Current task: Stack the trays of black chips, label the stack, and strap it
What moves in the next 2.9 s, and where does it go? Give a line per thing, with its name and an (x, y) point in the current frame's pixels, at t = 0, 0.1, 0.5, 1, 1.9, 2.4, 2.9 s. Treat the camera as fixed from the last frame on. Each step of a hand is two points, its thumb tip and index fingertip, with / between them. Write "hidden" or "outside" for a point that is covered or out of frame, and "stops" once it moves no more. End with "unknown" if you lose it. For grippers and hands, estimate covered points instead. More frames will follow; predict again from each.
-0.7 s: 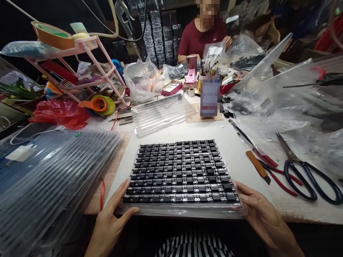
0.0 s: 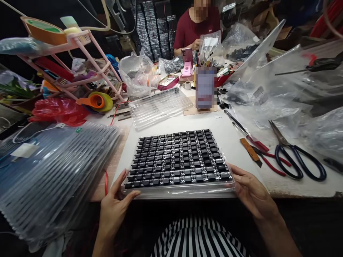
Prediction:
clear ribbed plastic tray lid: (63, 171) (63, 171) (63, 171) (63, 171) (67, 170) outside (122, 151)
left hand: (137, 186)/(125, 170) (137, 186)/(124, 169) (137, 185)/(123, 168) (140, 186)/(126, 168) (33, 221)/(18, 223) (7, 246)/outside (65, 211)/(66, 196)
right hand: (230, 173)/(219, 162) (229, 173)/(219, 163) (232, 172)/(221, 161) (231, 173)/(222, 165) (230, 169)/(231, 170) (230, 171)/(231, 169) (237, 158)/(233, 146)

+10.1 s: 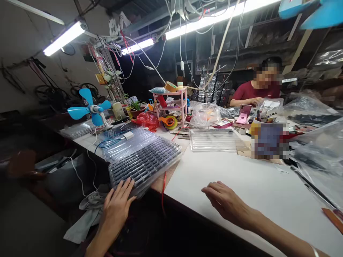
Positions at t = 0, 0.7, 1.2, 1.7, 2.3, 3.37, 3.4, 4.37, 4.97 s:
clear tray of black chips: (147, 163) (150, 178) (219, 178) (230, 193) (228, 188) (227, 187) (228, 188) (232, 193) (232, 193)
clear ribbed plastic tray lid: hidden hidden (218, 175) (229, 191) (227, 187) (227, 184) (228, 185) (145, 151) (147, 155)
left hand: (132, 194)/(135, 182) (111, 182)/(117, 170) (183, 155)/(183, 159) (191, 171)/(190, 164) (192, 170)/(191, 162) (191, 173)/(191, 168) (191, 174)/(191, 168) (141, 159)/(135, 150) (196, 164)/(199, 169)
right hand: (210, 192)/(202, 193) (188, 166)/(182, 159) (272, 176)/(270, 185) (279, 195)/(284, 191) (241, 214)/(235, 188) (282, 195)/(279, 189) (282, 195)/(280, 188) (304, 204)/(299, 195) (301, 206)/(295, 200)

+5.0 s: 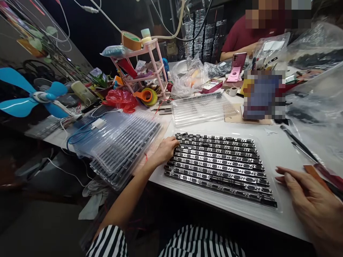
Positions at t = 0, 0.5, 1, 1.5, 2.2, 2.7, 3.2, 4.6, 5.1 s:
left hand: (177, 144)/(181, 148) (184, 143)/(184, 147) (185, 134)/(186, 136) (191, 134)/(192, 136) (181, 137)/(183, 139) (185, 135)/(185, 137) (178, 132)/(178, 134) (193, 145)/(192, 147) (192, 146)/(192, 147)
right hand: (284, 176)/(278, 168) (282, 176)/(275, 169) (281, 176)/(275, 169) (219, 148)/(212, 147) (187, 138)/(189, 139) (189, 136)/(189, 138) (226, 124)/(225, 128) (209, 139)/(209, 142) (206, 143)/(206, 144)

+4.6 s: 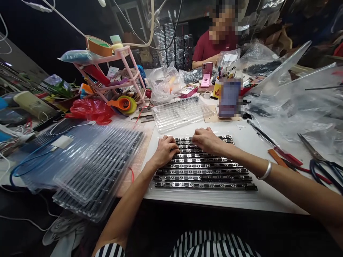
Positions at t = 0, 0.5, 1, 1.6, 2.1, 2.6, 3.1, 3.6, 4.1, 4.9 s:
left hand: (180, 150)/(179, 152) (180, 151)/(180, 152) (152, 149)/(155, 148) (155, 173)/(158, 170) (152, 181)/(163, 176) (157, 181)/(161, 179) (172, 191)/(167, 170) (184, 187)/(187, 175) (216, 190)/(221, 183) (224, 176)/(225, 179)
right hand: (194, 141)/(195, 144) (192, 146)/(192, 146) (237, 148)/(235, 145) (262, 169)/(258, 164) (263, 171)/(258, 165) (265, 171)/(262, 166) (210, 191)/(207, 184) (215, 188)/(213, 187) (246, 184)/(233, 182) (253, 185)/(251, 185)

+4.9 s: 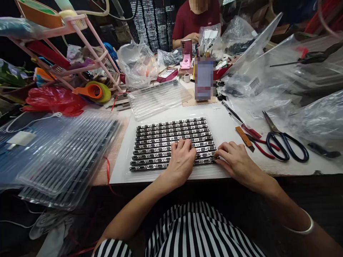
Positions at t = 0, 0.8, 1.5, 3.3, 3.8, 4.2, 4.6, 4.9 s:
clear ribbed plastic tray lid: (67, 153) (67, 153) (67, 153) (67, 153) (62, 157) (62, 158) (28, 167) (6, 166)
left hand: (193, 155)/(194, 157) (163, 151)/(163, 148) (131, 153)/(133, 143) unknown
right hand: (217, 159)/(216, 160) (221, 138)/(212, 141) (223, 143)/(219, 134) (224, 145)/(224, 136) unknown

